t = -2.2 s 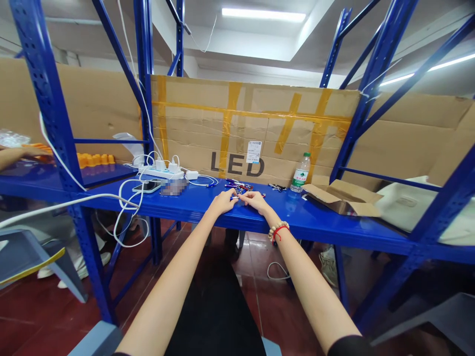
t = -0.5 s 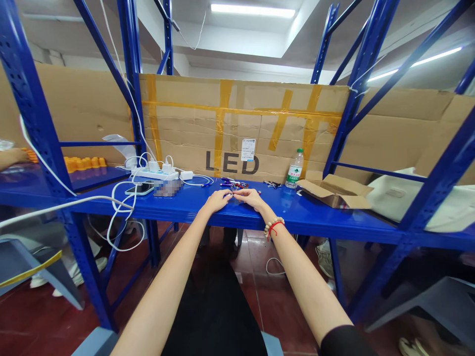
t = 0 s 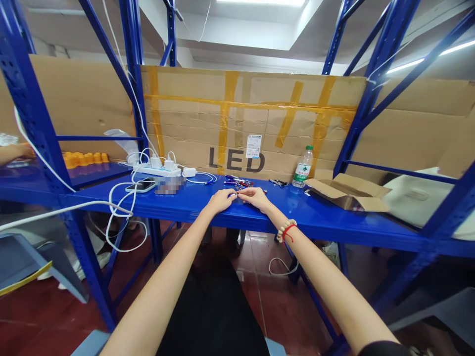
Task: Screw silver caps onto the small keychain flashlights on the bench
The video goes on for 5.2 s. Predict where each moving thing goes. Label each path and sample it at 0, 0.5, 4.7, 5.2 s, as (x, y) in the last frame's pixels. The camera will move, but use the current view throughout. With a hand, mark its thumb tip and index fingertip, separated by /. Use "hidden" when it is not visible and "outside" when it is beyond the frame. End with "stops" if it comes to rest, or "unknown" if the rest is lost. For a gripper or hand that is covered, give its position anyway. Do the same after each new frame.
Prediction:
small silver cap: (237, 194) (239, 201) (244, 206) (244, 206)

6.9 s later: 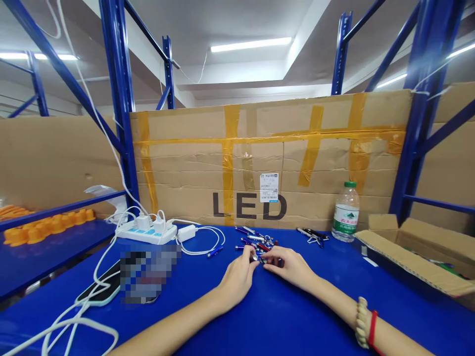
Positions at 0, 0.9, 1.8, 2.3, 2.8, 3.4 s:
left hand: (255, 260)/(257, 256) (258, 259)/(261, 255) (257, 252)/(254, 250) (264, 262)/(269, 261) (263, 259)/(265, 264) (261, 256)/(262, 266)
right hand: (266, 264)/(261, 259) (262, 260)/(262, 264) (264, 264)/(268, 268) (266, 251)/(267, 257) (267, 260)/(263, 263) (272, 268)/(271, 269)

